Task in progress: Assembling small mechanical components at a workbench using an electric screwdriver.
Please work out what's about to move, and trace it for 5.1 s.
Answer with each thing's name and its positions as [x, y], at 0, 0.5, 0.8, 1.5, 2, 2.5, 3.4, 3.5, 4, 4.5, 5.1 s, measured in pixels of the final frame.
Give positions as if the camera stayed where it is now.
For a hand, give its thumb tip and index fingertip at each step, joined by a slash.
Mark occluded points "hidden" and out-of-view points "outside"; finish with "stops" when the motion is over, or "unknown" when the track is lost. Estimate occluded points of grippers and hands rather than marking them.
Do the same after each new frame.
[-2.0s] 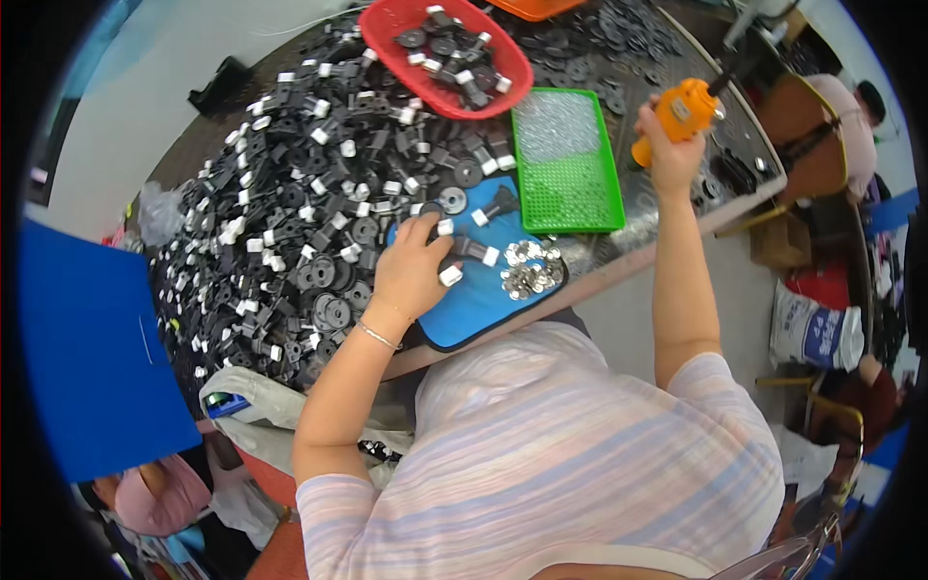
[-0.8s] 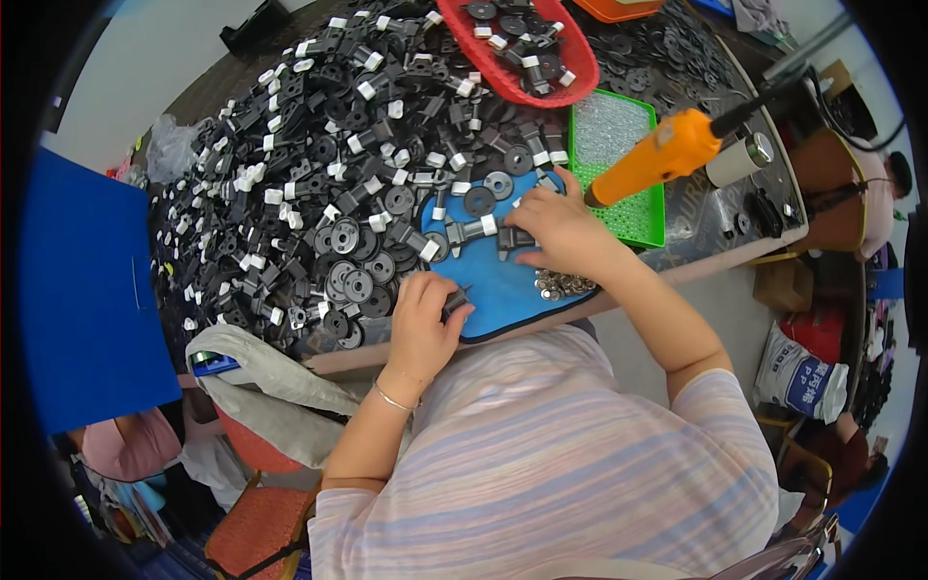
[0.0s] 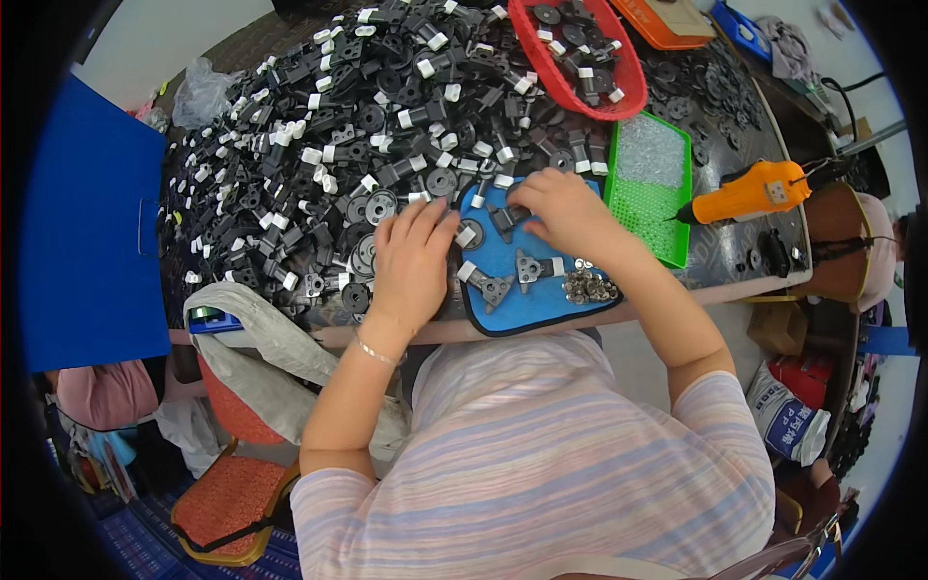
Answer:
black bracket with white tip: [509, 217] [527, 229] stops
black bracket with white tip: [446, 221] [443, 218] [500, 232] [503, 227] [496, 232] [495, 235] stops
left hand: [441, 245]/[454, 219] [455, 230]/[443, 204] [502, 246]/[496, 219] [491, 247]/[485, 235] [475, 258]/[480, 231] [481, 258]/[479, 234] [471, 269]/[467, 246] stops
right hand: [526, 227]/[518, 207] [547, 234]/[536, 223] [550, 233]/[537, 208] [563, 227]/[545, 207] [579, 261]/[576, 249] [556, 233]/[557, 226] [540, 226]/[530, 197] [540, 227]/[532, 196] [543, 224]/[535, 193] [542, 224]/[535, 196] [541, 227]/[536, 204]

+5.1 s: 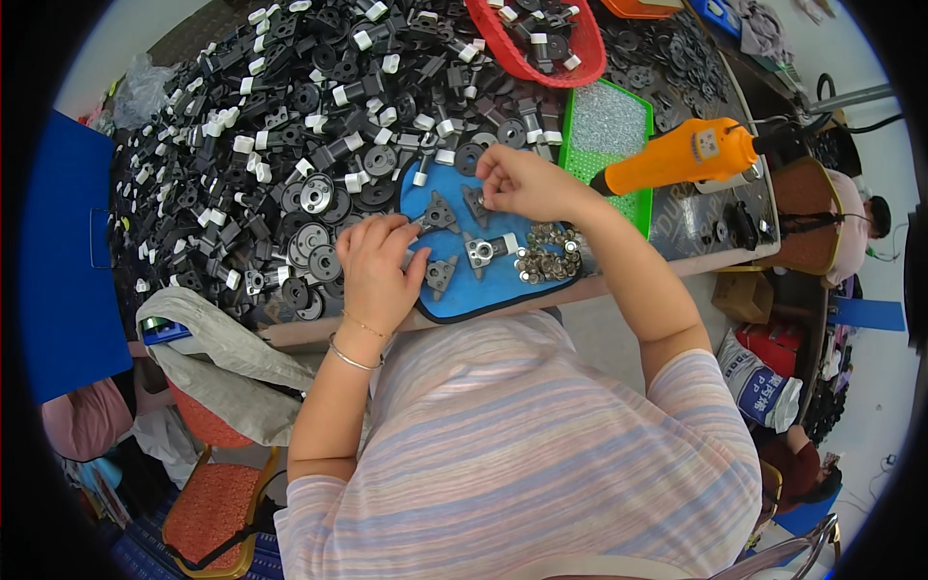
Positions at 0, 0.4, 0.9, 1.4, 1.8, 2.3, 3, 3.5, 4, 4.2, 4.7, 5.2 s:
right hand: [491, 203]/[485, 179] [489, 246]/[481, 220] [512, 180]/[518, 160] [534, 230]/[530, 219] [503, 216]/[505, 205] [457, 225]/[456, 221] [528, 253]/[528, 240] [487, 271]/[486, 242] [451, 264]/[446, 234] [450, 266]/[444, 234] [495, 249]/[497, 229] [487, 253]/[488, 226]

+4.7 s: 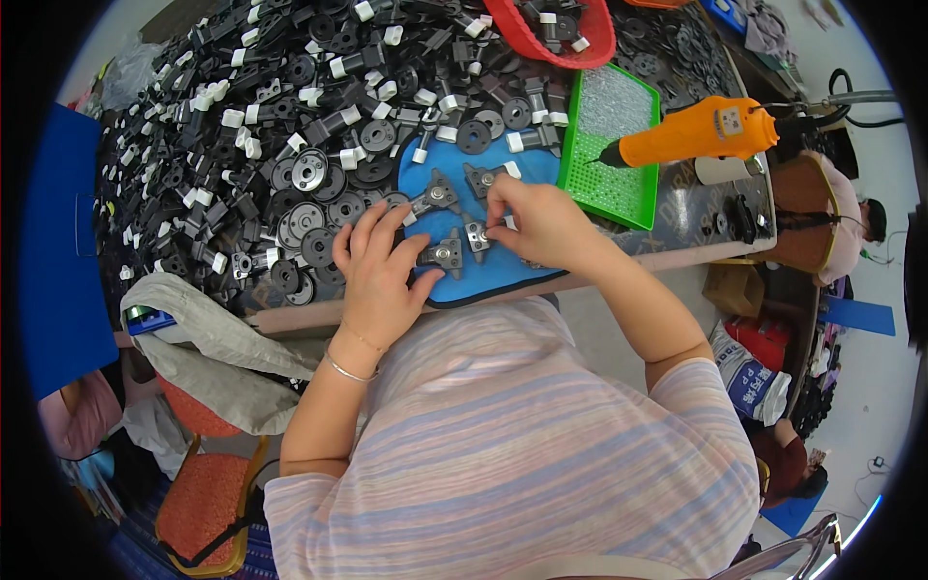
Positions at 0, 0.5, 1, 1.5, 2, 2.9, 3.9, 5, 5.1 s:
black round disc: [473, 138] [473, 138] [473, 138] [473, 138] [486, 150] [489, 175] stops
black round disc: [396, 204] [396, 204] [396, 204] [396, 204] [396, 204] [396, 204] [396, 204] [434, 187] [439, 190]
left hand: [434, 275]/[424, 243] [430, 277]/[422, 247] [453, 245]/[431, 202] [460, 252]/[434, 200] [459, 256]/[425, 195] [459, 261]/[421, 200] [441, 254]/[407, 203] [428, 210]/[429, 205] [432, 214]/[433, 209]
right hand: [497, 232]/[499, 211] [488, 236]/[490, 207] [514, 188]/[515, 174] [509, 163]/[504, 147] [492, 141]/[496, 125] [487, 190]/[487, 151] [487, 146]/[479, 131] [491, 184]/[486, 155] [491, 186]/[486, 156]

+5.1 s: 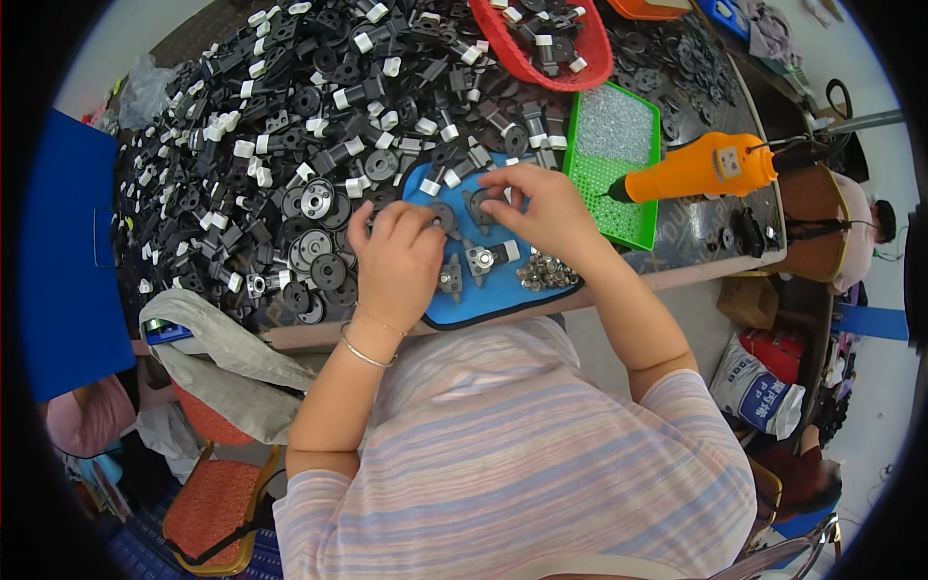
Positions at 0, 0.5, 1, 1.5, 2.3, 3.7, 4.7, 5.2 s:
left hand: [433, 240]/[434, 235] [452, 244]/[429, 198] [447, 245]/[429, 196] [447, 242]/[427, 208] [449, 245]/[419, 212] [436, 252]/[421, 233] [427, 255]/[414, 238] [401, 259]/[386, 245]
right hand: [490, 211]/[484, 182] [481, 221]/[473, 194] [488, 223]/[483, 196] [489, 215]/[484, 187] [547, 249]/[541, 241] [511, 267]/[457, 241] [492, 279]/[474, 238] [519, 144]/[508, 120]

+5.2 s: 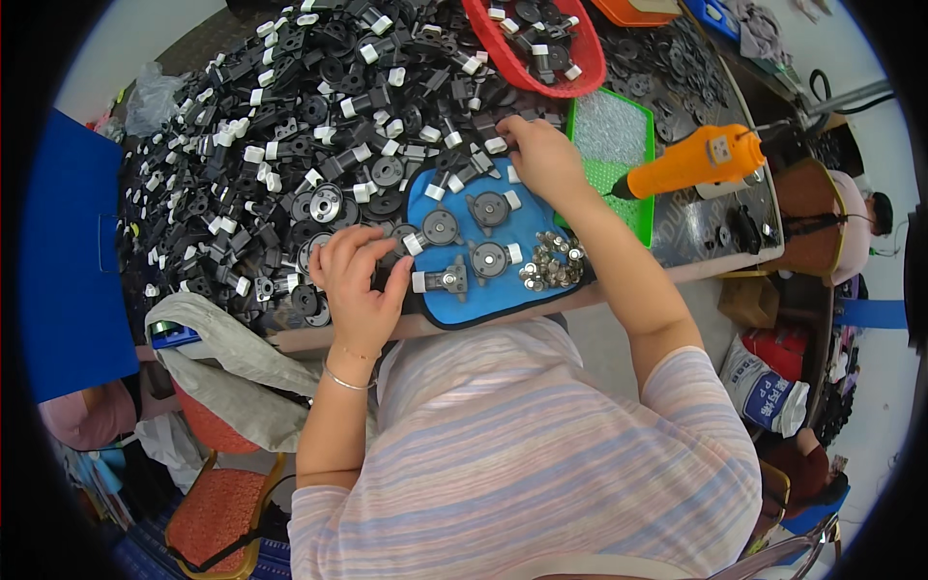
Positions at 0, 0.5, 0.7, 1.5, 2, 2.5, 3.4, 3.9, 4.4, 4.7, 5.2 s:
orange electric screwdriver: [693, 161] [693, 161] [693, 161] [681, 136] [694, 143] [669, 161] [576, 238] [523, 236] [711, 181] [752, 210] [753, 217]
black round disc: [510, 138] [479, 225] [456, 262] [449, 280] [449, 282] [458, 276] stops
left hand: [407, 262]/[392, 248] [457, 273]/[441, 229] [459, 289]/[457, 231] [450, 304]/[446, 261] [457, 304]/[442, 262] [470, 297]/[444, 262] [476, 296]/[451, 260] [478, 294]/[455, 259] [470, 296]/[447, 255] [527, 268]/[537, 239] [544, 211]/[549, 216]
right hand: [517, 150]/[505, 128] [511, 252]/[508, 247] [493, 287]/[488, 280] [638, 147]/[706, 119] [658, 139]/[669, 102] [619, 154]/[633, 133] [512, 266]/[520, 214] [460, 281]/[462, 231] [665, 175]/[679, 158] [717, 195]/[731, 181] [713, 213]/[726, 192]

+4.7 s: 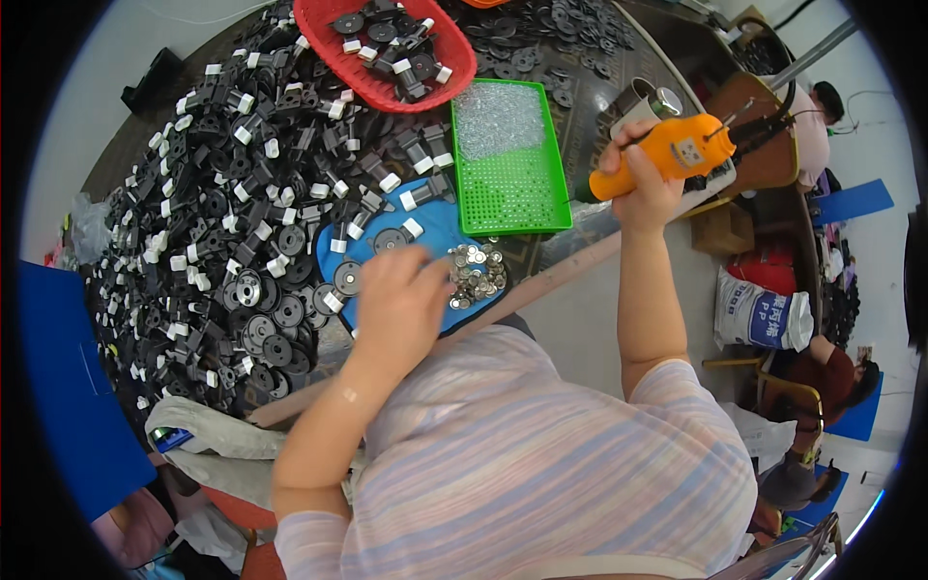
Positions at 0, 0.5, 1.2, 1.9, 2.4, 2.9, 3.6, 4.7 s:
orange electric screwdriver: [663, 155] [656, 170] [582, 148] [544, 133] [557, 128] [458, 158] [459, 154] [513, 177]
green screw tray: [509, 157] [493, 156] [467, 151] [448, 156] stops
left hand: [448, 289]/[446, 259] [450, 226]/[459, 230] [391, 216]/[399, 193] [369, 297]/[349, 254] [364, 300]/[340, 261] [408, 260]/[389, 230] [409, 260]/[392, 233] [400, 257]/[391, 251]
right hand: [622, 150]/[636, 130] [618, 174]/[630, 145] [519, 164]/[536, 126] [487, 148]/[496, 118] [506, 139]/[512, 112] [392, 200]/[400, 159] [391, 201]/[397, 158] [430, 219]/[438, 166]

